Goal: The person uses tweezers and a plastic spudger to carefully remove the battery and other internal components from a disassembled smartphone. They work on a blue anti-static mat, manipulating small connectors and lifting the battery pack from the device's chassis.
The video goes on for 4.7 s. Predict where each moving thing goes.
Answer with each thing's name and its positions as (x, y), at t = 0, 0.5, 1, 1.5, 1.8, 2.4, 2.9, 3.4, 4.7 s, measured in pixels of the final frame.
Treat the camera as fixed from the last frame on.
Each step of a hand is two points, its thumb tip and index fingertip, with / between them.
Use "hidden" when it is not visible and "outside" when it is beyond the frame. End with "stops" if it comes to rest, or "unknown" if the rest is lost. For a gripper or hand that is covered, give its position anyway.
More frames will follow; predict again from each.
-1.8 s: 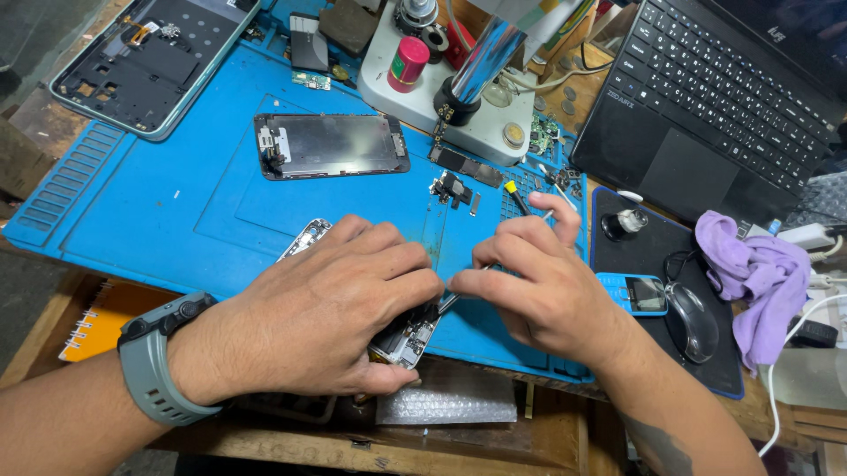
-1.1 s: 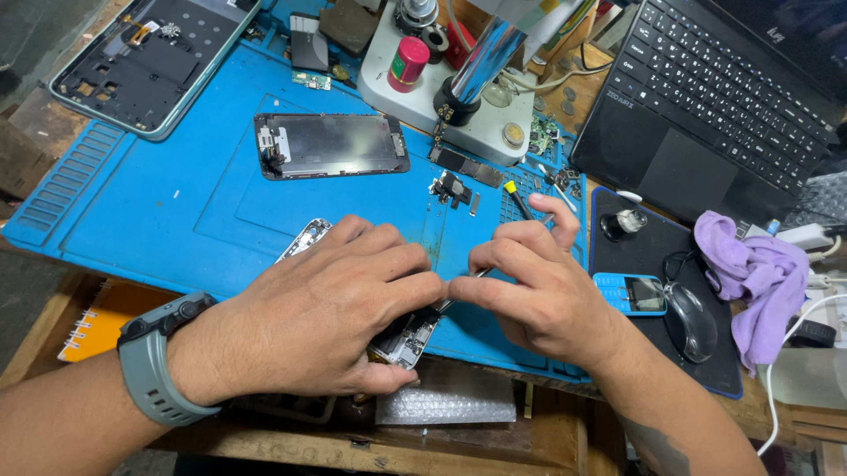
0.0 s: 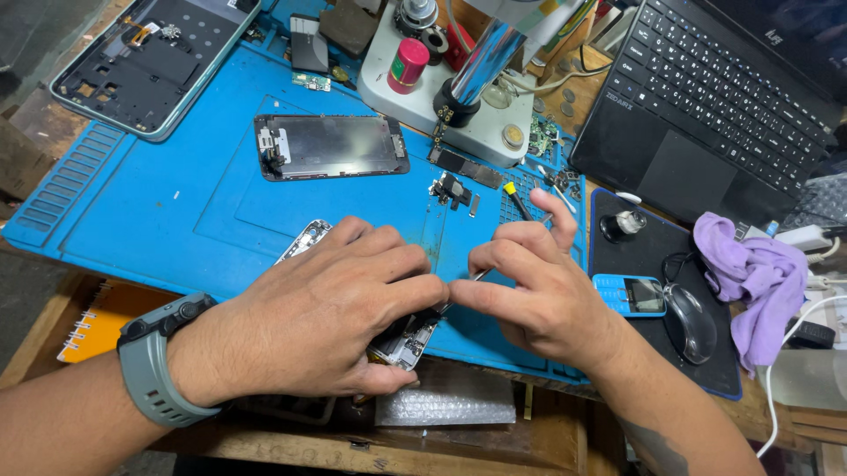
left hand: (397, 384)/(435, 302) (401, 387)/(442, 302) (399, 386)/(437, 303) (403, 388)/(450, 301) (399, 383)/(430, 289) (396, 384)/(424, 277) (403, 385)/(425, 277) (398, 381)/(423, 276) (399, 377)/(420, 291)
right hand: (492, 294)/(459, 294) (487, 297)/(460, 294) (484, 291)/(456, 291) (485, 292)/(452, 291) (492, 299)/(447, 296) (479, 293)/(446, 297) (473, 292)/(447, 296) (477, 293)/(448, 296) (482, 293)/(444, 301)

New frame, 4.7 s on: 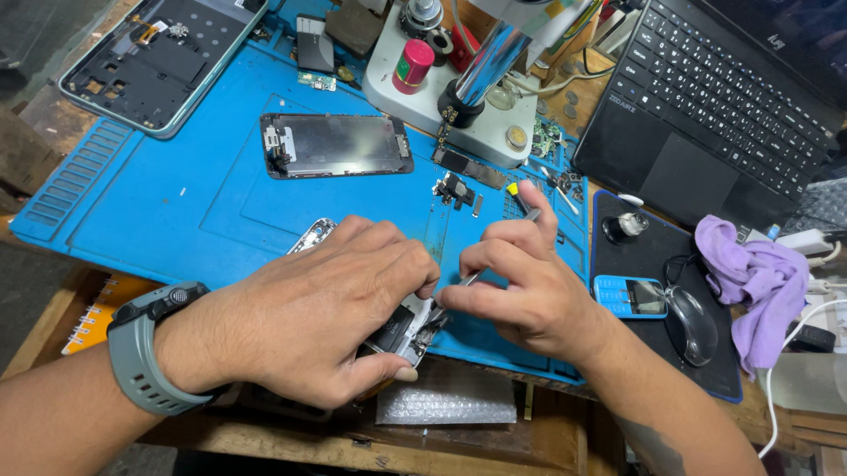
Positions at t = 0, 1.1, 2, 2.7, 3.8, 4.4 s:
curved metal tweezers: (482, 270) (475, 259) (464, 350) (441, 361) (449, 389) (449, 367)
left hand: (401, 375)/(423, 289) (408, 375)/(428, 298) (407, 379)/(416, 295) (410, 379)/(419, 281) (398, 397)/(412, 294) (400, 399)/(409, 295)
right hand: (484, 292)/(446, 300) (483, 279)/(458, 272) (429, 373)/(421, 333) (437, 365)/(416, 341) (429, 367)/(426, 347) (429, 366)/(413, 351)

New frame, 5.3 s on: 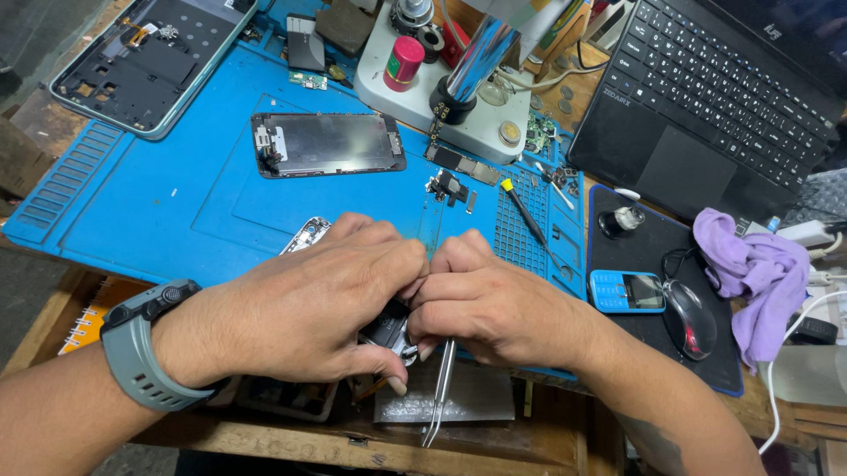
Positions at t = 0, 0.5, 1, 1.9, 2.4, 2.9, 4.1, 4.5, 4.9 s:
opened smartphone chassis with battery: (359, 292) (356, 295) (358, 292) (358, 292) (361, 287) (360, 289) (360, 277) (371, 276) (376, 277)
curved metal tweezers: (445, 370) (440, 376) (483, 316) (460, 338) (520, 307) (507, 299) (505, 298) (530, 287) (530, 287)
left hand: (398, 393)/(406, 294) (399, 394)/(414, 284) (400, 384)/(406, 286) (400, 390)/(417, 282) (410, 390)/(423, 277) (394, 385)/(417, 324) (414, 333)/(430, 253) (410, 332)/(427, 244) (401, 333)/(418, 235)
right hand: (428, 350)/(418, 341) (434, 345)/(421, 340) (448, 320)/(441, 299) (431, 332)/(411, 318) (462, 283)/(451, 263) (469, 290)/(465, 276) (509, 319)/(506, 293) (461, 371)/(459, 337) (443, 370)/(447, 349)

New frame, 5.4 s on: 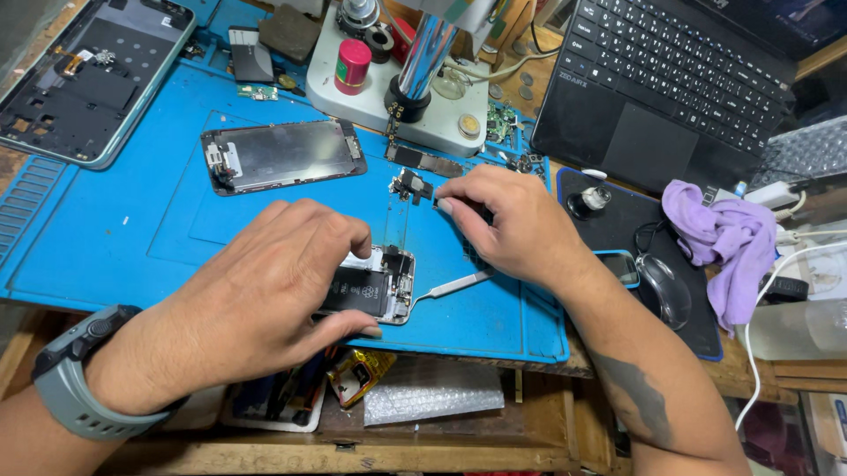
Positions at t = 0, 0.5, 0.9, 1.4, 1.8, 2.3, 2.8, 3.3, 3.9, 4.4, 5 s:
black screwdriver with yellow cap: (491, 198) (499, 187) (471, 260) (457, 276) (454, 277) (444, 287) (438, 285) (441, 283) stops
left hand: (372, 327)/(362, 242) (362, 330)/(393, 280) (369, 334)/(394, 290) (369, 333)/(390, 289) (369, 335)/(390, 290) (367, 332)/(386, 290) (367, 332)/(387, 288) (364, 334)/(387, 286) (366, 333)/(376, 291) (365, 332)/(377, 291) (365, 335)/(374, 279)
right hand: (444, 208)/(442, 194) (487, 202)/(484, 169) (472, 277)/(507, 212) (452, 285)/(472, 247) (449, 289)/(469, 251) (434, 304)/(451, 281) (437, 296)/(446, 270) (441, 288)/(454, 265) (440, 298)/(453, 266) (432, 323)/(448, 282) (435, 294)/(450, 253)

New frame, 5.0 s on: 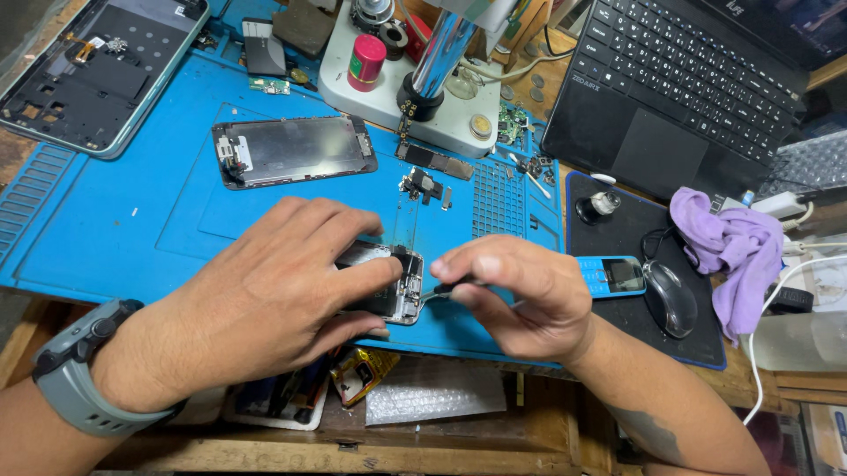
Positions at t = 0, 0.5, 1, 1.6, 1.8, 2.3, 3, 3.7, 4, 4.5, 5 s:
curved metal tweezers: (481, 281) (481, 281) (481, 281) (481, 281) (481, 281) (481, 281) (502, 268) (472, 290) stops
black screwdriver with yellow cap: (464, 282) (461, 277) (486, 250) (477, 261) (518, 217) (532, 232) (520, 229) (521, 231) (521, 222) (473, 250) (470, 253)
left hand: (378, 332)/(389, 276) (389, 393)/(421, 304) (395, 359)/(391, 284) (407, 308)/(410, 285) (392, 284)/(408, 259) (392, 218)/(424, 215) (376, 326)/(408, 214) (379, 324)/(413, 222) (379, 324)/(408, 227) (379, 328)/(401, 245) (380, 327)/(403, 243)
right hand: (449, 293)/(471, 252) (456, 292)/(469, 248) (488, 266)/(520, 204) (482, 273)/(513, 214) (509, 226)/(533, 187) (509, 242)/(503, 216) (509, 279)/(506, 263) (511, 244)/(516, 226) (513, 235)/(539, 190) (467, 266)/(485, 220) (465, 270)/(483, 226)

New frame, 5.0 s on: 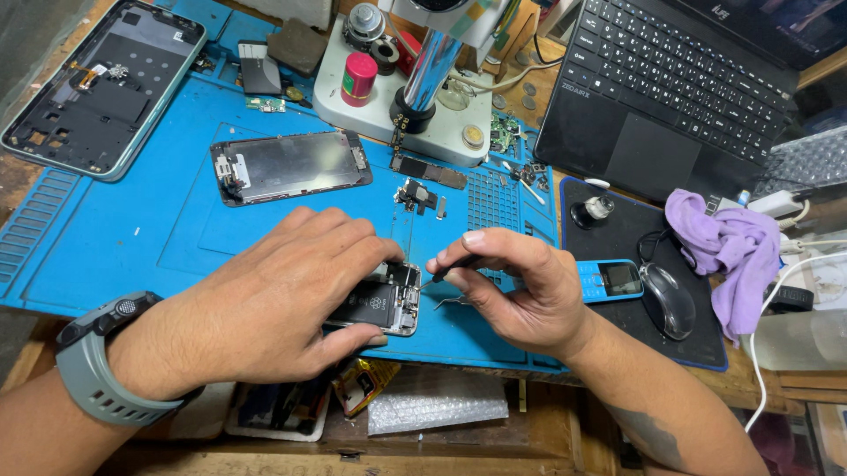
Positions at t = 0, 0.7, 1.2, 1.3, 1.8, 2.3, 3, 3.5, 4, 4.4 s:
black screwdriver with yellow cap: (459, 264) (457, 275) (455, 275) (455, 278) (448, 274) (449, 278) (456, 267) (459, 271) (455, 264) (457, 264)
left hand: (374, 341)/(394, 257) (373, 340)/(392, 258) (375, 341)/(393, 260) (375, 339)/(395, 260) (372, 340)/(393, 260) (430, 314)/(436, 258) (452, 284)/(457, 269) (462, 285)/(476, 268) (463, 281)/(462, 265) (461, 284)/(463, 268)
right hand: (456, 281)/(470, 237) (445, 285)/(453, 266) (439, 285)/(459, 258) (442, 286)/(459, 265) (448, 278)/(449, 256) (442, 295)/(458, 267) (456, 273)/(467, 256) (479, 290)/(466, 255) stops

